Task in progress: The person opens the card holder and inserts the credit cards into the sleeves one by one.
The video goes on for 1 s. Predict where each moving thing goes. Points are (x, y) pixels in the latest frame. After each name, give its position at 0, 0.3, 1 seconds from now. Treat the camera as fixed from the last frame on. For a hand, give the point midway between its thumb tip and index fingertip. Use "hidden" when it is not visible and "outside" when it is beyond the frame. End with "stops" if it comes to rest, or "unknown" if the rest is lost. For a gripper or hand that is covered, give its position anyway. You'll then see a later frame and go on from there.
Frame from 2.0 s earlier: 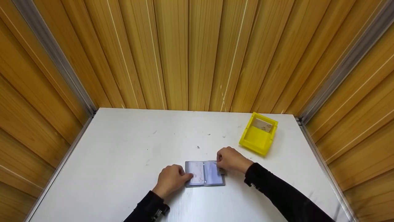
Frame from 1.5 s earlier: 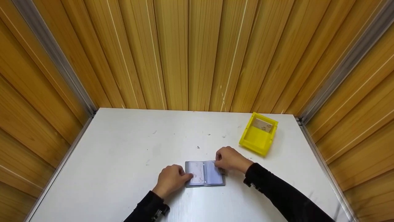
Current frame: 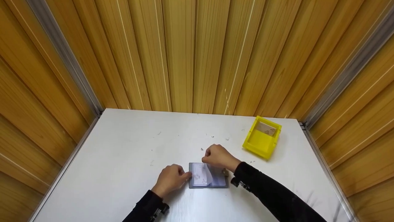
right hand: (209, 164) (205, 164) (216, 162)

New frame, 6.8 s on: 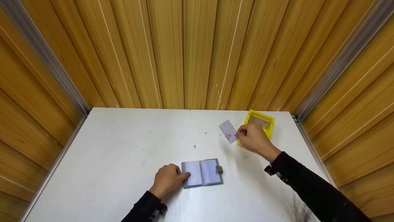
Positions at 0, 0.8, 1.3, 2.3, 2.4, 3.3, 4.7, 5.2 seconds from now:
pale patterned credit card: (228, 131) (210, 165) (208, 169) (204, 170) (203, 170) (199, 171) (195, 172) (194, 172)
right hand: (240, 137) (222, 169) (222, 173) (216, 175) (215, 176) (212, 177) (207, 180) (205, 180)

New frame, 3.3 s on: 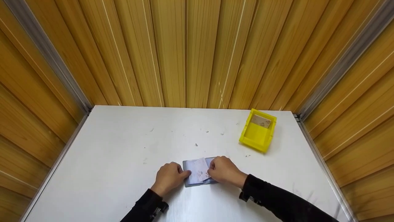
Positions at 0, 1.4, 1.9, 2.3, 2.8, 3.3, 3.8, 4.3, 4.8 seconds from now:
right hand: (214, 175) (208, 179) (207, 179) (209, 169) (219, 160) stops

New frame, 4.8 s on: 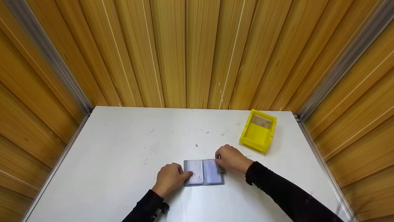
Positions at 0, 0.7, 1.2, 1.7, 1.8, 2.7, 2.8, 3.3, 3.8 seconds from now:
right hand: (220, 164) (222, 164) (222, 164) (219, 162) (218, 162) (207, 159) (207, 159) (200, 162) (205, 155)

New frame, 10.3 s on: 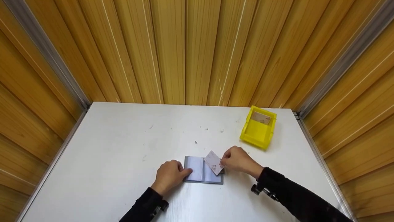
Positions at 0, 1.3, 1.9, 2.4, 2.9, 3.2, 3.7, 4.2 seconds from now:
pale patterned credit card: (214, 163) (213, 163) (212, 164) (212, 164) (209, 165) (208, 166) (206, 166) (203, 166)
right hand: (226, 166) (226, 168) (226, 168) (225, 169) (222, 170) (220, 173) (218, 174) (215, 175)

